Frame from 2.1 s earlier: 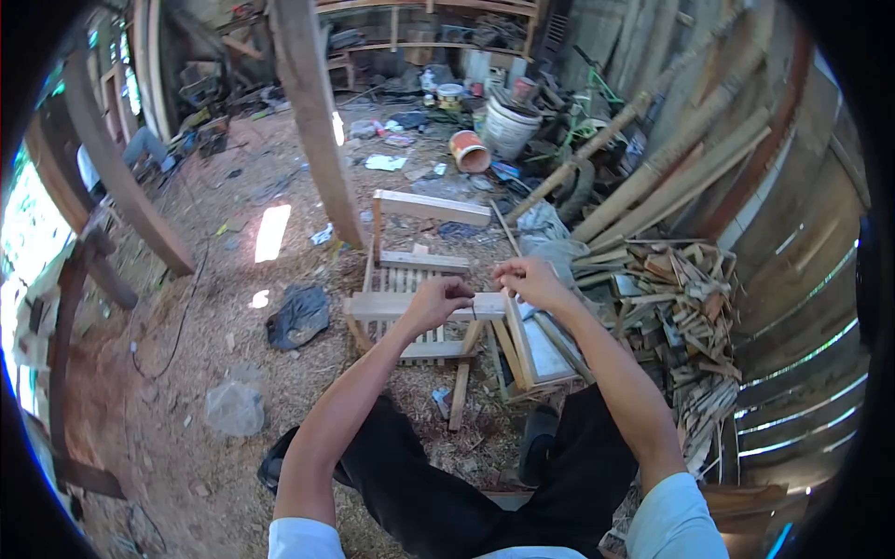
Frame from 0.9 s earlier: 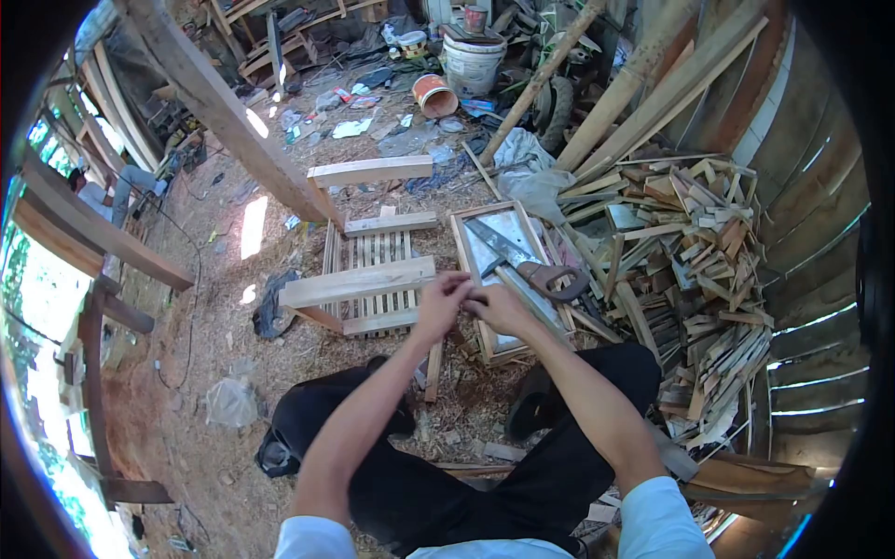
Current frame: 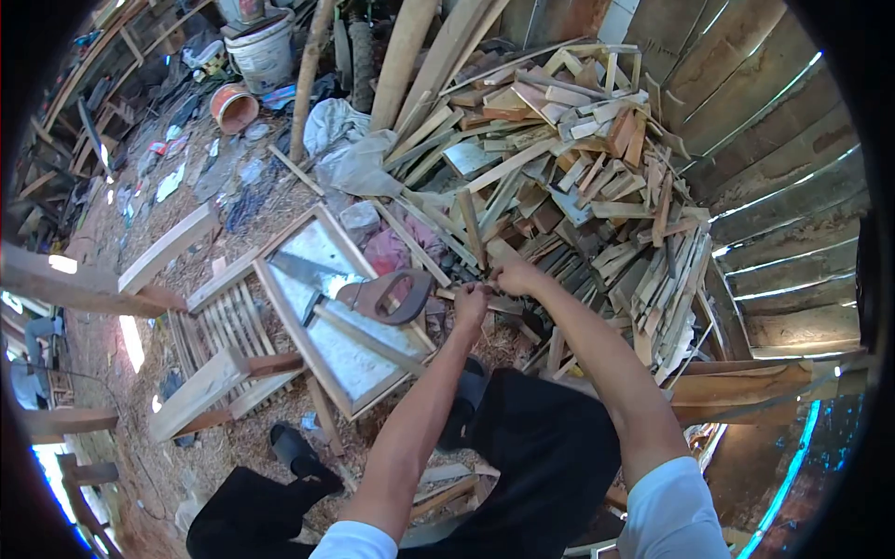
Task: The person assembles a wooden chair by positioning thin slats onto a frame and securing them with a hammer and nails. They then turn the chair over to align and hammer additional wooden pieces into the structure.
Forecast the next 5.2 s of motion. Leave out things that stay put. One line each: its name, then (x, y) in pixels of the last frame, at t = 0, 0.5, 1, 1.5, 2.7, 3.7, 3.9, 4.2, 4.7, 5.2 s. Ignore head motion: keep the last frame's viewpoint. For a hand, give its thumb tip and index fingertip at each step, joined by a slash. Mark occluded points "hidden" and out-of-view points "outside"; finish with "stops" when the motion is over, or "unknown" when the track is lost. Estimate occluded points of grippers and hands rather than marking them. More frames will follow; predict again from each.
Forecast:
ball-peen hammer: hidden (459, 276) (459, 293) hidden (232, 331) (249, 352) (256, 347) (255, 349) (229, 351) (209, 388)
thin wooden stick: hidden hidden (474, 357) (576, 362) (339, 479) (351, 461) (344, 472) (358, 471) (343, 490) (322, 530)
left hand: (480, 282)/(488, 286) (459, 283)/(465, 284) (455, 302)/(460, 308) (478, 285)/(477, 283) (174, 369)/(176, 363) (194, 367)/(197, 358) (196, 364)/(200, 354) (198, 364)/(200, 354) (208, 371)/(207, 361) (204, 368)/(205, 357)
right hand: (496, 283)/(494, 283) (466, 297)/(474, 284) (452, 329)/(460, 315) (492, 300)/(500, 309) (212, 365)/(232, 367) (228, 377)/(243, 369) (239, 366)/(249, 370) (236, 367)/(246, 371) (206, 373)/(225, 363) (191, 415)/(210, 407)

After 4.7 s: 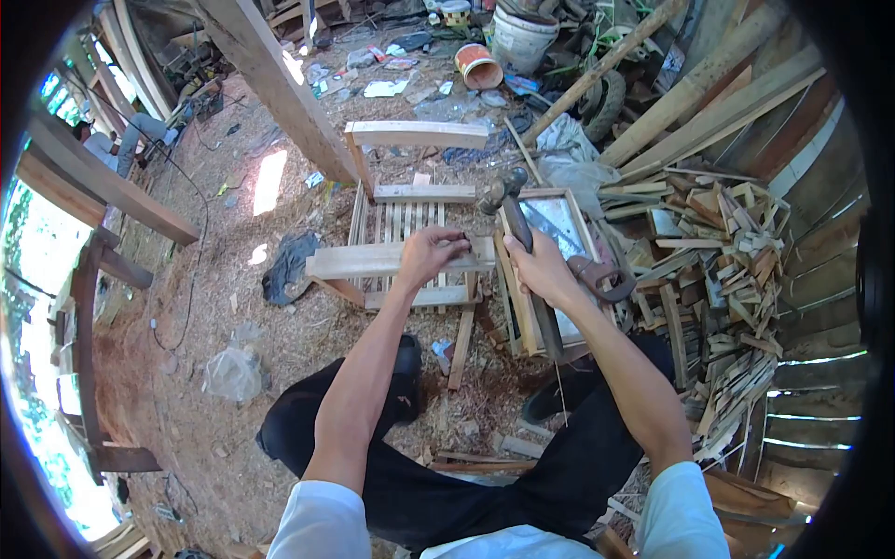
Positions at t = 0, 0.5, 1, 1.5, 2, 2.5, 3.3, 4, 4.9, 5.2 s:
ball-peen hammer: (523, 240) (523, 251) (531, 256) (508, 263) (506, 267) (508, 261) (510, 266) (526, 250) (529, 267) (521, 237)
thin wooden stick: (561, 389) (565, 404) (572, 406) (566, 404) (561, 406) (565, 405) (567, 411) (555, 408) (580, 419) (538, 410)
left hand: (464, 244)/(459, 237) (465, 240)/(462, 233) (470, 244)/(466, 235) (468, 248)/(464, 239) (466, 248)/(461, 238) (467, 249)/(463, 239) (465, 249)/(462, 239) (466, 252)/(461, 242) (433, 222)/(418, 243) (430, 222)/(417, 242)
right hand: (506, 242)/(515, 246) (510, 259)/(514, 266) (517, 263)/(523, 260) (495, 271)/(513, 263) (494, 275)/(510, 263) (495, 269)/(512, 260) (499, 271)/(511, 261) (527, 231)/(511, 251) (523, 282)/(531, 267) (501, 259)/(514, 245)

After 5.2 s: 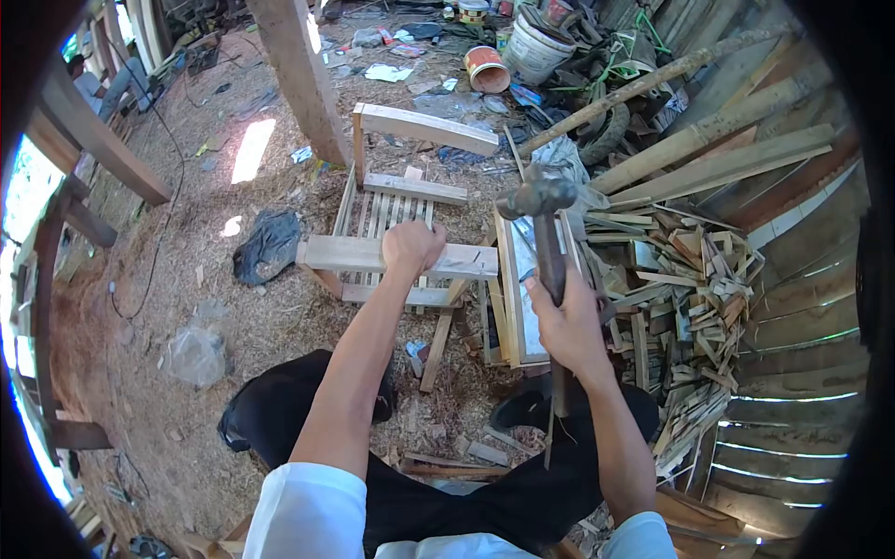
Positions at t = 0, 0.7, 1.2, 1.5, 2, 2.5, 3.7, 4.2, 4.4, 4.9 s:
ball-peen hammer: (551, 266) (523, 279) (526, 280) (521, 279) (514, 297) (515, 295) (549, 266) (542, 257) (525, 282) (513, 293)
thin wooden stick: (550, 430) (543, 420) (550, 411) (546, 405) (555, 411) (553, 405) (558, 414) (554, 420) (538, 401) hidden
right hand: (531, 285)/(540, 271) (514, 289)/(528, 280) (516, 291)/(528, 287) (513, 287)/(527, 279) (509, 303)/(518, 296) (513, 297)/(524, 284) (535, 273)/(545, 261) (526, 270)/(539, 265) (514, 288)/(525, 281) (509, 290)/(520, 287)

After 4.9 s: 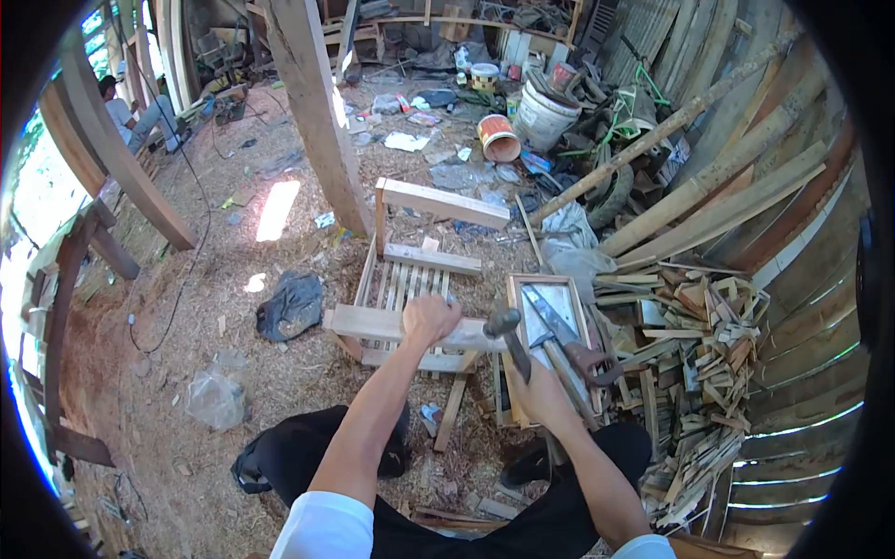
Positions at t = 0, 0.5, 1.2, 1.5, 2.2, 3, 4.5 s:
ball-peen hammer: (520, 361) (521, 356) (545, 337) (517, 361) (561, 328) (517, 353) (516, 360)
thin wooden stick: hidden hidden (559, 476) (558, 474) (557, 470) hidden (528, 455)
right hand: (516, 358)/(527, 354) (520, 355)/(532, 350) (535, 340)/(545, 336) (509, 366)/(520, 366) (547, 336)/(552, 346) (512, 362)/(521, 366) (513, 365)/(521, 368)

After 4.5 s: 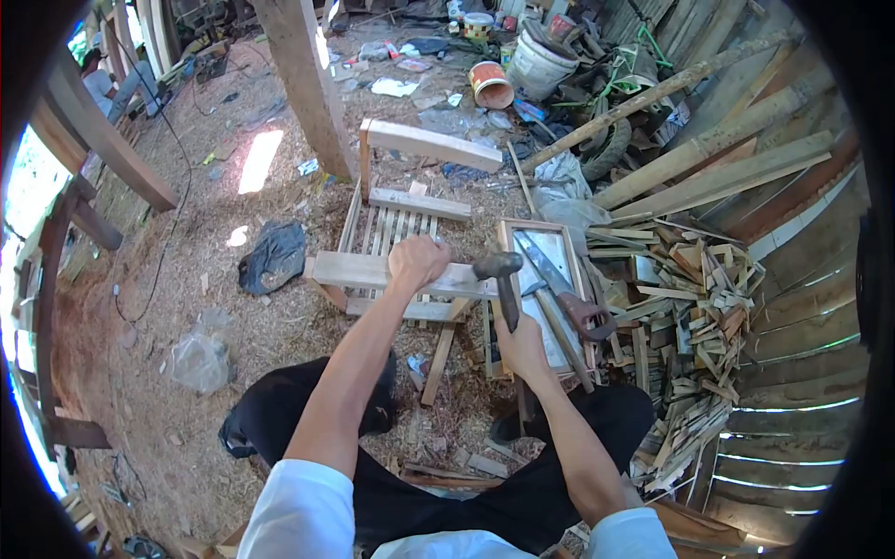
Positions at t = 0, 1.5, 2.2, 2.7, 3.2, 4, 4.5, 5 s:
ball-peen hammer: (509, 307) (605, 330) (595, 322) (597, 325) (594, 327) (589, 329) stops
thin wooden stick: (522, 412) (564, 464) (560, 463) (566, 465) (571, 469) stops
left hand: (445, 249)/(428, 260) (475, 292)/(485, 253) stops
right hand: (506, 313)/(514, 316) (602, 326)/(593, 340) (593, 327)/(584, 335) (590, 325)/(586, 345) (588, 329)/(584, 347) (586, 338)/(578, 350) (581, 339)/(575, 355) (577, 335)/(572, 353)

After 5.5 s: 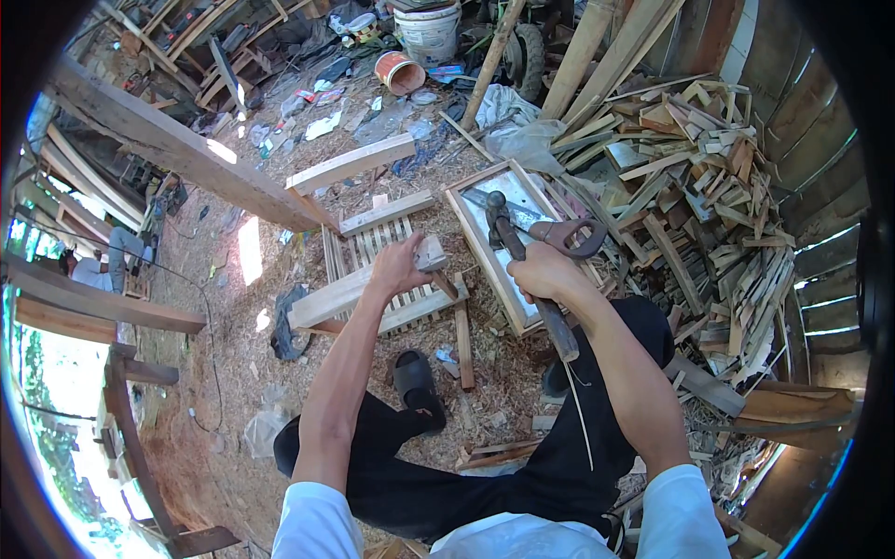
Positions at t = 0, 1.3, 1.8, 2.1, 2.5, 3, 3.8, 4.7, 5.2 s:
ball-peen hammer: (522, 259) (496, 264) (462, 283) (425, 228) (431, 276) (463, 258) (418, 210) (427, 220) (422, 223)
thin wooden stick: (580, 414) (564, 415) (530, 424) (461, 374) (491, 389) (516, 378) hidden (484, 400) (486, 389)
left hand: (429, 278)/(421, 239) (433, 283)/(419, 246) (382, 249)/(381, 266) stops
right hand: (519, 273)/(526, 292) (487, 279)/(495, 282) (456, 300)/(464, 297) (419, 264)/(431, 257) (428, 298)/(447, 290) (458, 276)/(476, 276) (395, 247)/(418, 245) (415, 244)/(443, 246) (406, 236)/(438, 236)

